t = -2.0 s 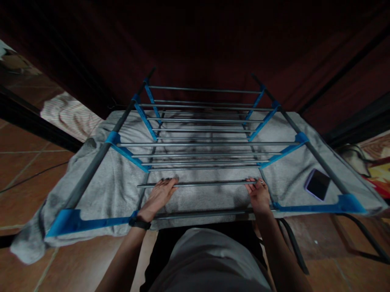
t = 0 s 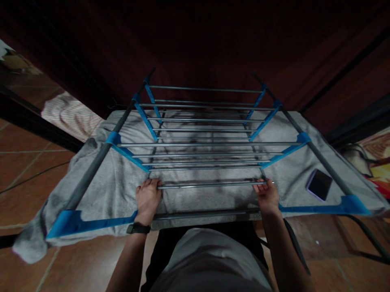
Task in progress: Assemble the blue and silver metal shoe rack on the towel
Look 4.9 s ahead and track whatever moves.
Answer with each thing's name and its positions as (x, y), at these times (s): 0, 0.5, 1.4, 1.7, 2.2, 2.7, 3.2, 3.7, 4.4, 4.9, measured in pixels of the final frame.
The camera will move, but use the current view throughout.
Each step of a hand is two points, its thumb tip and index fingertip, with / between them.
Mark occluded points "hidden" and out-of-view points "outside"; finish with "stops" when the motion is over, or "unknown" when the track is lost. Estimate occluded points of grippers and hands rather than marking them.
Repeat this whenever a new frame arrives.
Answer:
left hand: (159, 184)/(159, 184) (161, 185)/(159, 185) (161, 186)/(162, 184) (162, 185)/(162, 184) (162, 186)/(163, 184) (162, 186)/(163, 183) (162, 186)/(163, 183) (164, 188)/(167, 184) stops
right hand: (267, 180)/(268, 181) (258, 181)/(259, 180) (254, 178)/(255, 181) stops

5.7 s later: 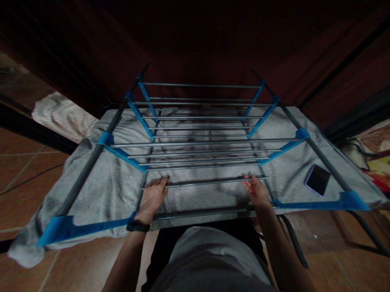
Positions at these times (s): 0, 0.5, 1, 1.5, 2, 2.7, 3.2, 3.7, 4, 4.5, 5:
left hand: (165, 188)/(168, 182) (175, 188)/(175, 185) (184, 189)/(183, 186) (185, 189)/(183, 186) (186, 187)/(183, 186) stops

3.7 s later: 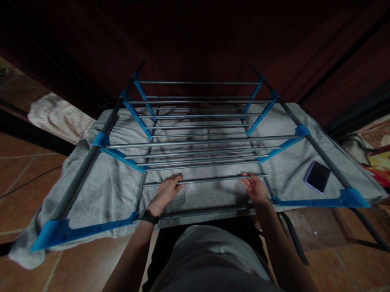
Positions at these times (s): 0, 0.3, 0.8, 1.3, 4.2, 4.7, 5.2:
silver metal rod: (205, 180) (205, 180) (205, 180) (206, 180) (213, 198) (215, 202) (216, 206)
right hand: (250, 176)/(250, 175) (250, 176)/(250, 175) (250, 176)/(251, 175) (250, 175)/(251, 175) (264, 196)/(265, 197) (266, 199)/(266, 199) (267, 201)/(263, 199)

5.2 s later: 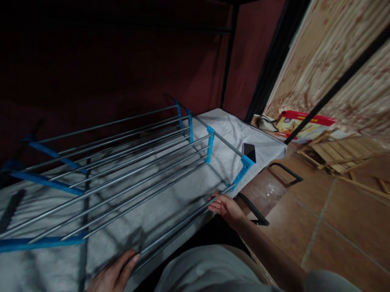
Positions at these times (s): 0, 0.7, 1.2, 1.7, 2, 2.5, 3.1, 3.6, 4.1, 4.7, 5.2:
silver metal rod: (174, 230) (173, 238) (170, 240) (172, 232) (172, 228) (174, 227) (171, 230) (166, 236) (161, 243) (159, 244) (159, 247)
right hand: (215, 196)/(213, 196) (209, 210)/(208, 205) (203, 214)/(202, 209) unknown

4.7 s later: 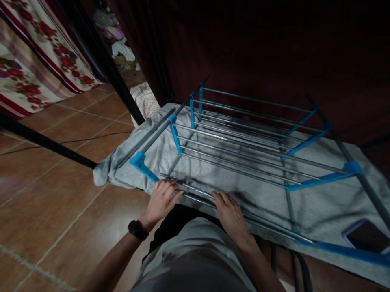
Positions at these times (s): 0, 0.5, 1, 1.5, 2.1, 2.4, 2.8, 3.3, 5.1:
silver metal rod: (218, 200) (215, 201) (213, 201) (210, 205) (210, 208) (211, 207) (210, 208) (209, 208) (227, 205)
left hand: (180, 193)/(179, 191) (161, 182)/(160, 177) (160, 181)/(161, 178) (160, 182)/(162, 178) (160, 183)/(162, 180) (160, 184)/(162, 180) (161, 184)/(163, 179) (160, 184)/(163, 178) (163, 178)/(163, 172)
right hand: (217, 203)/(210, 195) (216, 205)/(210, 198) (199, 198)/(197, 191) (171, 186)/(171, 185) (169, 189)/(170, 189) (169, 190)/(169, 189) (169, 190)/(170, 188) (169, 189)/(170, 189) (197, 198)/(198, 192)

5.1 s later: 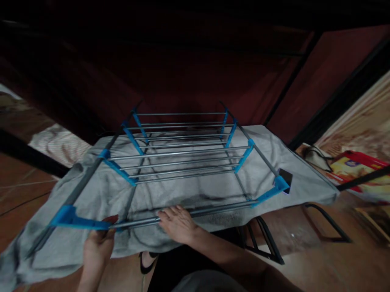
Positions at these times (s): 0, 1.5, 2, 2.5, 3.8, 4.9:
silver metal rod: hidden (71, 184) (21, 188) (145, 203) (185, 220) (191, 205)
left hand: (117, 226)/(117, 219) (65, 224)/(60, 225) (56, 252)/(56, 259) (117, 279)/(118, 281) (157, 231)/(159, 226) (166, 212)/(165, 208)
right hand: (161, 225)/(162, 219) (197, 231)/(187, 226) (195, 234)/(186, 227) (197, 235)/(187, 229) (221, 203)/(220, 203) (234, 195)/(234, 193)

